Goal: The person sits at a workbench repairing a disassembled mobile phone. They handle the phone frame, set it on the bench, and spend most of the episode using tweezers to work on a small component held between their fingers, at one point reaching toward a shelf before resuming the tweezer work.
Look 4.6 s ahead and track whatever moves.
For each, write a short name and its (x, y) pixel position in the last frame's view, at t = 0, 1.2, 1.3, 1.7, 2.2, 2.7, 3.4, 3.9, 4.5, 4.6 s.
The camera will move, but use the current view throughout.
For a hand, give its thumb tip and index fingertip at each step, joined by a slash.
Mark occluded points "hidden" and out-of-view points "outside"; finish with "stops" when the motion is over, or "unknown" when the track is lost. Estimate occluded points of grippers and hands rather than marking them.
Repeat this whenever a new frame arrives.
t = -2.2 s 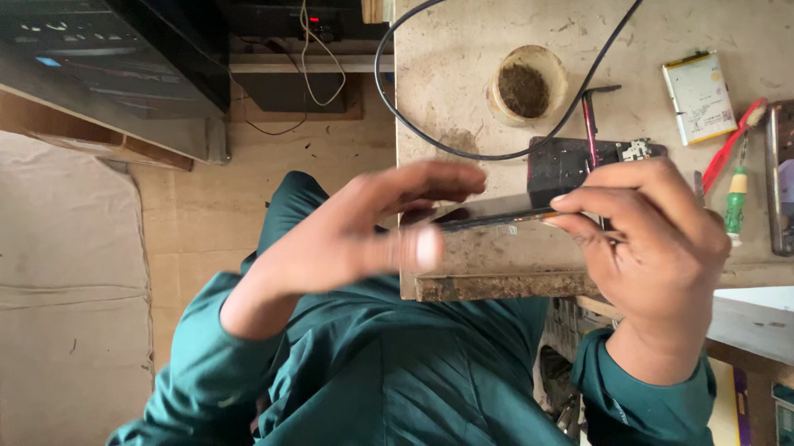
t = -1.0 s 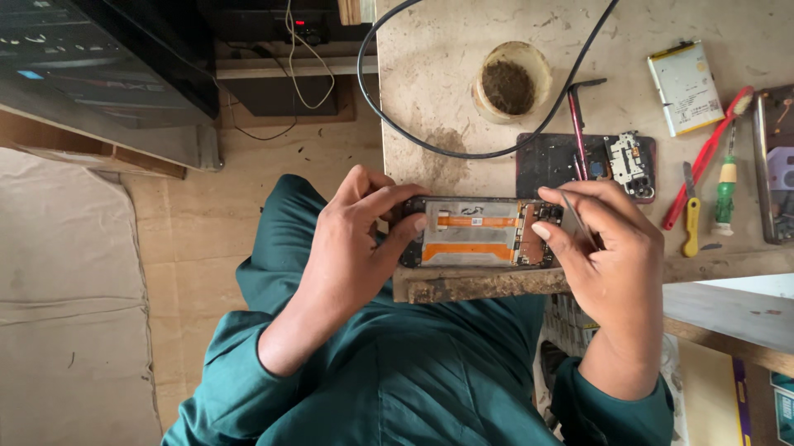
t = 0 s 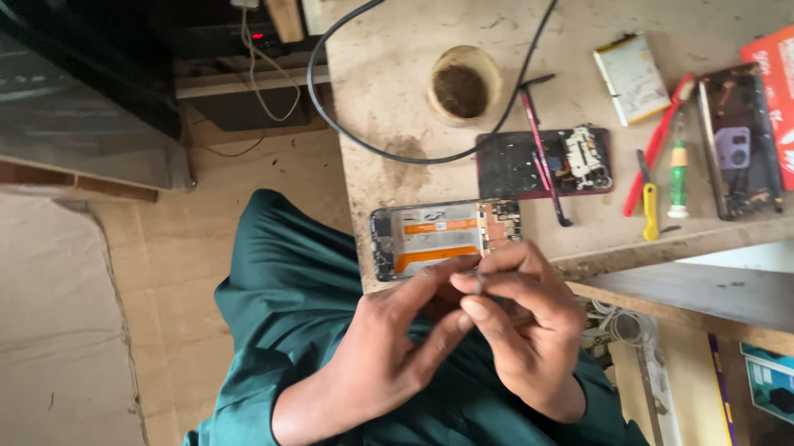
metal tweezers: (474, 279) (466, 259) (467, 258) (468, 257) (469, 257) (469, 258) (474, 264) (461, 284) (472, 298) (466, 296)
yellow-handled knife: (649, 201) (525, 269) (544, 267) (548, 266) (544, 267) (541, 274) (531, 277) (668, 169) (649, 215) (649, 215)
left hand: (470, 318)/(471, 270) (456, 284)/(477, 246) (456, 282)/(476, 248) (456, 282)/(476, 252) (458, 284)/(476, 257) (456, 285)/(477, 255) (452, 296)/(462, 263) (445, 307)/(465, 278) (456, 324)/(454, 301) (449, 319)/(449, 303)
right hand: (470, 294)/(468, 278) (537, 263)/(542, 269) (530, 260)/(527, 260) (523, 270)/(516, 258) (516, 265)/(517, 261) (519, 274)/(513, 265) (521, 267)/(508, 254) (649, 205)/(648, 197) (493, 292)/(492, 271) (490, 281)/(493, 272)

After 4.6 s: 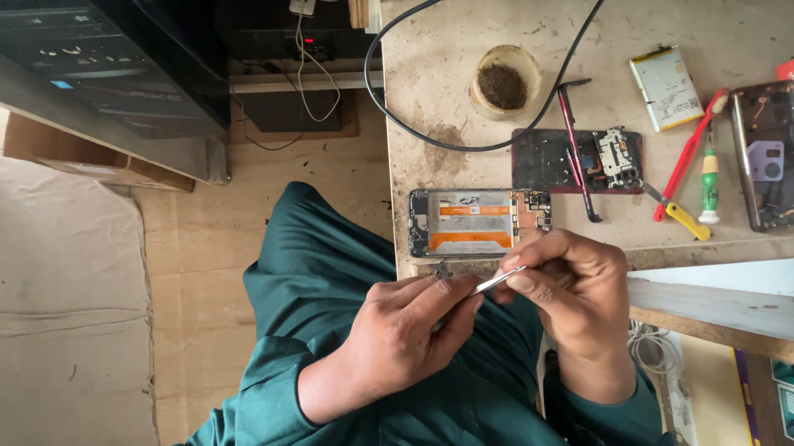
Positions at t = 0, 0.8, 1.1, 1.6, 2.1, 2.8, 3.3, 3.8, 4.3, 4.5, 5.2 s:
metal tweezers: (491, 282) (491, 273) (501, 278) (484, 271) (495, 295) (480, 300) (480, 304) (477, 382) (489, 366) (473, 346) (484, 273)
left hand: (475, 301)/(476, 283) (478, 292)/(490, 298) (483, 297)/(493, 303) (468, 295)/(474, 265) (482, 316)/(486, 291) (463, 322)/(469, 305) (462, 325)/(469, 308) (440, 396)/(416, 389) (455, 385)/(460, 380) (451, 368)/(445, 358) (466, 289)/(478, 296)
right hand: (516, 272)/(519, 265) (539, 257)/(530, 254) (553, 258)/(549, 250) (590, 319)/(590, 300) (522, 283)/(526, 274) (575, 264)/(590, 261) (515, 294)/(526, 289) (514, 403)/(530, 386) (523, 358)/(524, 358) (502, 350)/(512, 348) (579, 354)/(592, 341)

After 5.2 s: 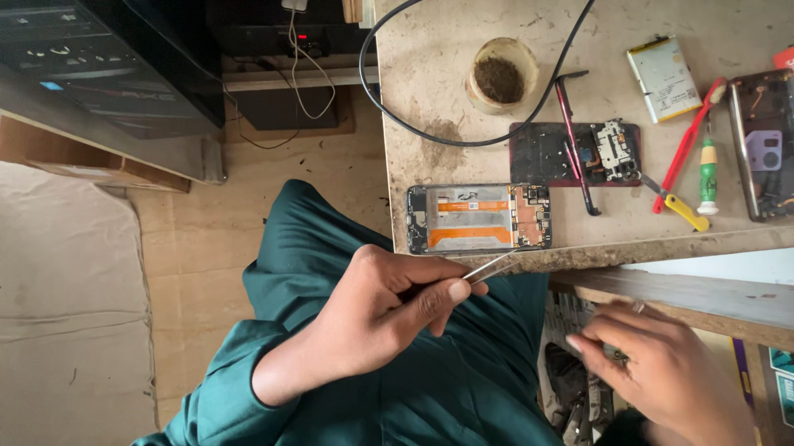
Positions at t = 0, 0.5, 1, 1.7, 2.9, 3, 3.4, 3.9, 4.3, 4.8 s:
metal tweezers: (484, 269) (528, 307) (522, 299) (514, 282) (667, 135) (708, 130) (778, 101) outside outside outside
left hand: (467, 285)/(479, 292) (501, 324)/(517, 309) (499, 322)/(509, 311) (500, 293)/(514, 314) (665, 145)/(666, 205) (711, 135)/(702, 220) (775, 122)/(764, 170) outside outside outside
right hand: (579, 346)/(592, 333) (551, 318)/(527, 283) (537, 304)/(519, 296) (539, 277)/(533, 266) (684, 152)/(668, 142) (731, 136)/(703, 131) outside/(777, 96) outside outside outside

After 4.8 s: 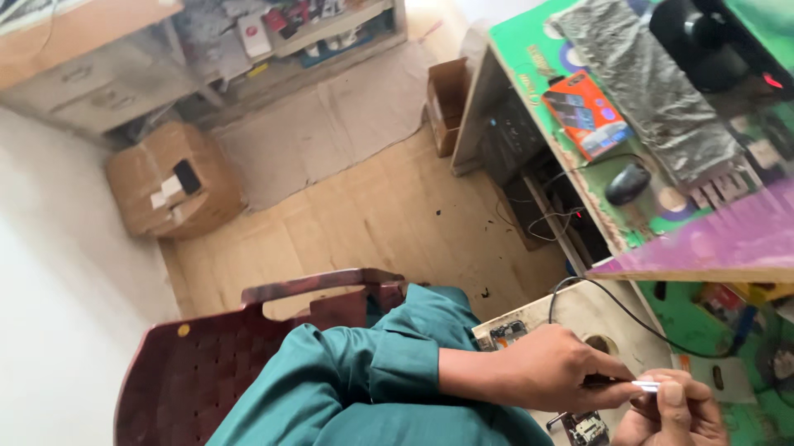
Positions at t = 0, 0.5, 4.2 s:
metal tweezers: (644, 387) (607, 397) hidden
left hand: (631, 397)/(614, 393) (587, 404)/(584, 394) (541, 121)/(523, 117)
right hand: (676, 391)/(662, 399) (629, 400)/(616, 398) outside

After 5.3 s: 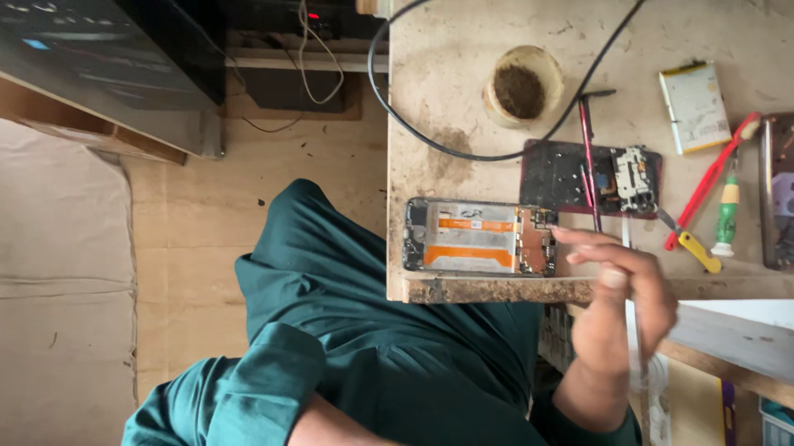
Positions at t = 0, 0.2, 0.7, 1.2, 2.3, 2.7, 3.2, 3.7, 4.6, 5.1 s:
phone frame with orange flex cables: (480, 238) (480, 238) (481, 237) (485, 241) (510, 225) (425, 232) (434, 169) stops
metal tweezers: (631, 304) (600, 284) (577, 280) (589, 272) (665, 304) (530, 356) (562, 301) (556, 282) (542, 277) (584, 290)
tiny pale phone component: hidden hidden hidden hidden hidden (503, 233) (503, 233) (503, 233) (494, 238) (527, 249)
right hand: (609, 259)/(594, 254) (555, 246)/(568, 238) (526, 253)/(559, 249) (529, 255)/(581, 247) (577, 266)/(639, 257) (454, 316)/(487, 301) (506, 263)/(535, 242) (514, 252)/(532, 228) (507, 243)/(514, 235) (531, 253)/(542, 251)

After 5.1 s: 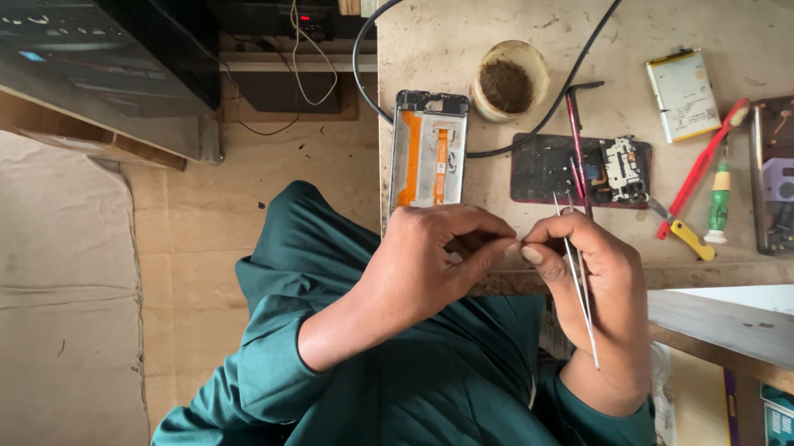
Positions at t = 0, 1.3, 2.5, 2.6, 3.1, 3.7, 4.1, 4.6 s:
metal tweezers: (578, 280) (571, 310) (579, 305) (580, 301) (586, 296) (586, 294) (601, 286) (591, 274)
tiny pale phone component: (520, 242) (521, 252) (533, 249) (535, 245) (543, 240) (542, 237) (534, 222) (543, 208)
left hand: (508, 249)/(506, 234) (508, 256)/(517, 251) (526, 236)/(532, 248) (527, 231)/(532, 243) (536, 228)/(542, 240) (535, 224)/(540, 232) (525, 211)/(530, 227) (524, 200)/(531, 220)
right hand: (525, 245)/(536, 243) (517, 252)/(535, 239) (530, 266)/(544, 254) (532, 260)/(546, 249) (539, 252)/(551, 249) (543, 253)/(555, 250) (557, 230)/(568, 228) (557, 219)/(569, 217)

